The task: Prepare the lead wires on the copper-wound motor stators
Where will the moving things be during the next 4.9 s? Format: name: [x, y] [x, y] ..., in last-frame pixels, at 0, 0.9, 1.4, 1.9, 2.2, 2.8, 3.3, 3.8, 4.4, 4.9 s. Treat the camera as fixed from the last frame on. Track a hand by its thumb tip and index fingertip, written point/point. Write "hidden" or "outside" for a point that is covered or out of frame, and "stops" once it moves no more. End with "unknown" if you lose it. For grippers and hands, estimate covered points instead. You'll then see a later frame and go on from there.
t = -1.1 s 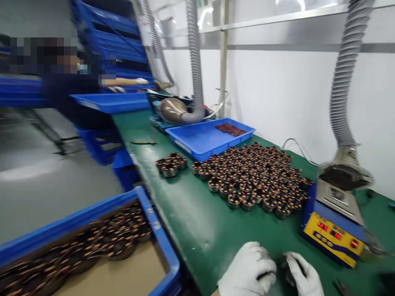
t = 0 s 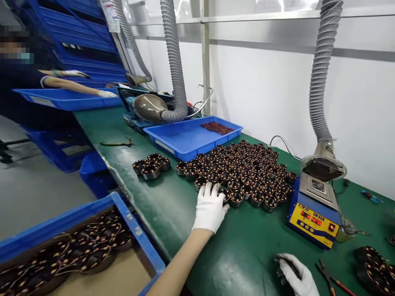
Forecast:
copper-wound motor stator: [220, 196] [277, 272] [281, 270] [280, 272] [287, 269] [281, 276] [274, 274] stops
left hand: [226, 204]/[223, 198] [277, 282]/[282, 256] [280, 290]/[282, 249] [283, 252]/[280, 248] [270, 241]/[262, 228] [279, 244]/[274, 239] [282, 246]/[280, 245] [279, 248]/[275, 246] [284, 256]/[279, 250] [278, 251]/[273, 244]
right hand: [281, 262]/[276, 259] [288, 265]/[277, 258] [292, 256]/[272, 250] [288, 260]/[275, 257] [297, 254]/[274, 253] [290, 262]/[269, 263] [263, 277]/[274, 275] [263, 280]/[272, 271] [266, 281]/[273, 276] [266, 281]/[273, 272]

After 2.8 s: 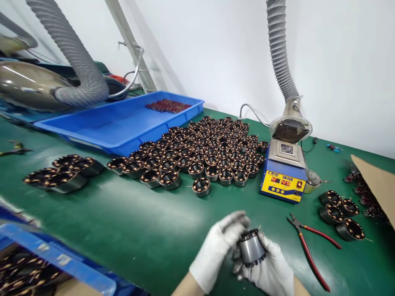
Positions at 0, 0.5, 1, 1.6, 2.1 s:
left hand: [245, 221]/[243, 215] [249, 221]/[250, 218] [247, 223]/[244, 221] [252, 230]/[248, 224] [245, 227]/[243, 219]
right hand: [258, 233]/[238, 239] [235, 252]/[245, 248] [237, 253]/[244, 243] stops

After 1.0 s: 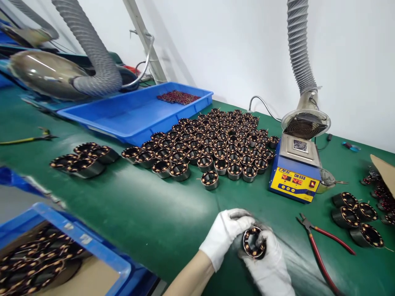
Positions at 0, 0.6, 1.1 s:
left hand: [256, 221]/[253, 218] [261, 228]/[257, 222] [254, 224]/[251, 216]

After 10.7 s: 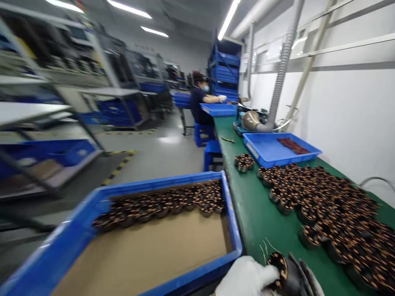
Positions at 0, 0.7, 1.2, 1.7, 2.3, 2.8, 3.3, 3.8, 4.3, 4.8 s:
copper-wound motor stator: [279, 271] [207, 211] hidden hidden hidden hidden hidden hidden hidden hidden
copper-wound motor stator: [310, 237] [310, 237] [315, 239] outside outside outside outside outside outside outside
left hand: [270, 293]/[270, 282] [209, 222]/[210, 206] [319, 262]/[319, 249] outside outside outside outside outside outside outside

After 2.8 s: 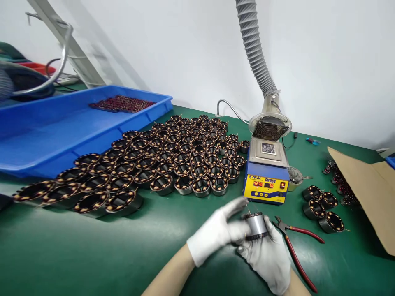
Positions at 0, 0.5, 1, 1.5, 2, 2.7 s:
copper-wound motor stator: [255, 226] [248, 238] [246, 236] stops
left hand: [245, 225]/[244, 200] [234, 201]/[237, 198] [245, 211]/[245, 202] [243, 216]/[240, 204] [244, 216]/[238, 215] [231, 204]/[237, 203]
right hand: [263, 216]/[245, 218] [255, 228]/[239, 228] [233, 243]/[245, 227] [232, 241]/[245, 230] [234, 240]/[244, 228] [235, 240]/[245, 234]

